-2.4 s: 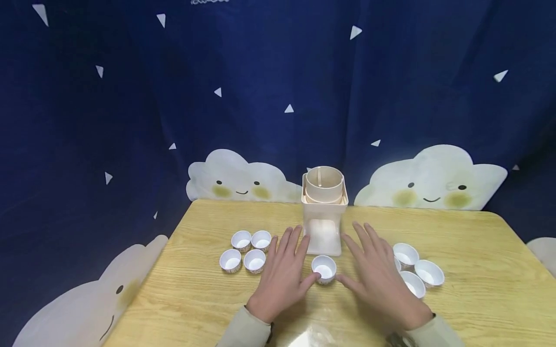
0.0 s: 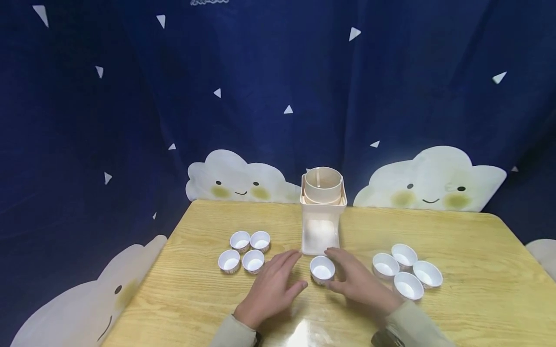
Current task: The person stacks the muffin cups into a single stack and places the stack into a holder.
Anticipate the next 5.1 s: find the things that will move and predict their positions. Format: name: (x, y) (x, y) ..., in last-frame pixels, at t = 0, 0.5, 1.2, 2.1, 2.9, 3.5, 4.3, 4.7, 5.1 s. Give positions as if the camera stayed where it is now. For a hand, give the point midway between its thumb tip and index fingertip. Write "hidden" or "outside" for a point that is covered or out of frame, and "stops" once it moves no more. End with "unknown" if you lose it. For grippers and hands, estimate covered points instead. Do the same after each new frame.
left hand: (306, 266) (304, 268) (302, 268) (299, 268) (264, 252) (240, 247) (235, 255) (237, 261) (235, 261)

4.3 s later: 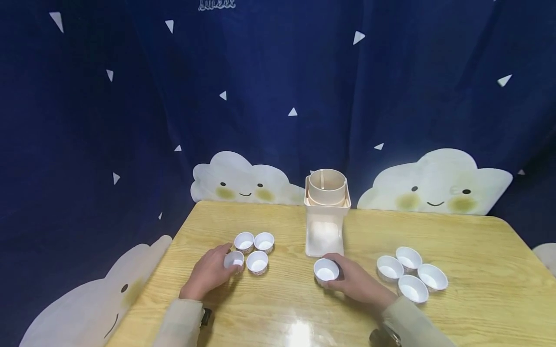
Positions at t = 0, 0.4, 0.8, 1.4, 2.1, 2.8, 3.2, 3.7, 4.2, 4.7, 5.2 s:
white muffin cup: (234, 261) (235, 262) (233, 262) (238, 251) (276, 249) (306, 249) (313, 254) (321, 260) (326, 265) (326, 267) (326, 270)
left hand: (239, 256) (241, 261) (239, 262) (244, 249) (282, 248) (312, 248) (318, 253) (326, 259) (329, 264) stops

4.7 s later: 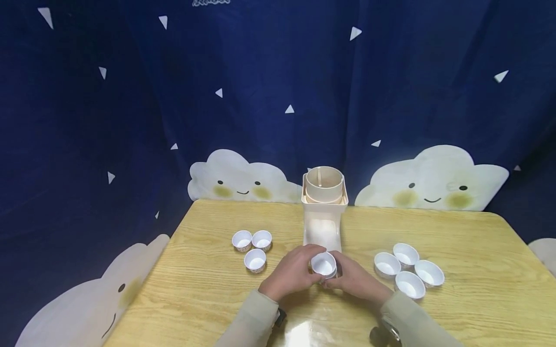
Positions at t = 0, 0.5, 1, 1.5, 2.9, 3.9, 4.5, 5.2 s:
white muffin cup: (255, 260) (255, 260) (255, 260) (255, 260) (254, 259) (255, 258) (257, 261) (267, 262)
left hand: (327, 263) (323, 263) (303, 259) (277, 256) (260, 258) (260, 260) (262, 260) (271, 260)

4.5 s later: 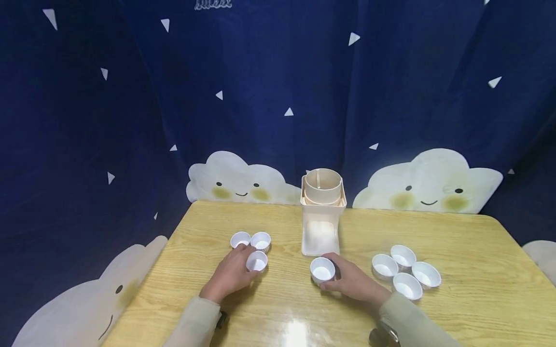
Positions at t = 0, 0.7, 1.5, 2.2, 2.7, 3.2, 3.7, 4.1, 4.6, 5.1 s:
white muffin cup: (256, 262) (266, 263) (287, 252) (315, 254) (323, 262) (322, 266) stops
left hand: (261, 261) (270, 262) (291, 250) (318, 253) (327, 262) (324, 265) (325, 265) (325, 264) (319, 258) (307, 255)

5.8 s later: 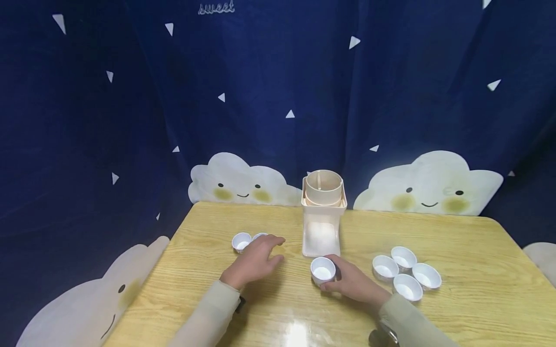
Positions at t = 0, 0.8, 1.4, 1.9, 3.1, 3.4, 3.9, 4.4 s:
white muffin cup: (242, 242) (242, 242) (241, 242) (241, 242) (241, 238) (243, 235) (252, 231) (272, 234)
left hand: (286, 248) (255, 237) (247, 238) (245, 240) (245, 237) (246, 233) (256, 230) (277, 234)

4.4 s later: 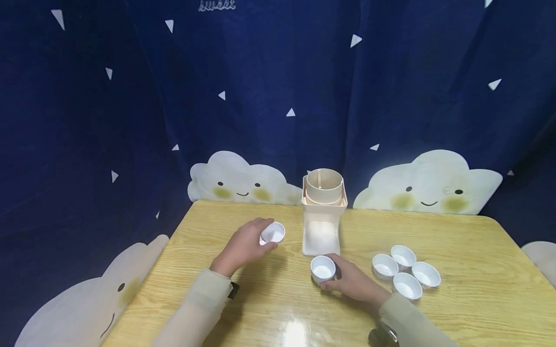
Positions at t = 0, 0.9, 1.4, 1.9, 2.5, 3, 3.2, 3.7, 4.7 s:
white muffin cup: (273, 233) (309, 250) (318, 257) (323, 262) (323, 265) stops
left hand: (278, 232) (314, 249) (322, 255) (326, 261) (326, 263) (326, 262) (325, 261) (311, 251) (271, 237)

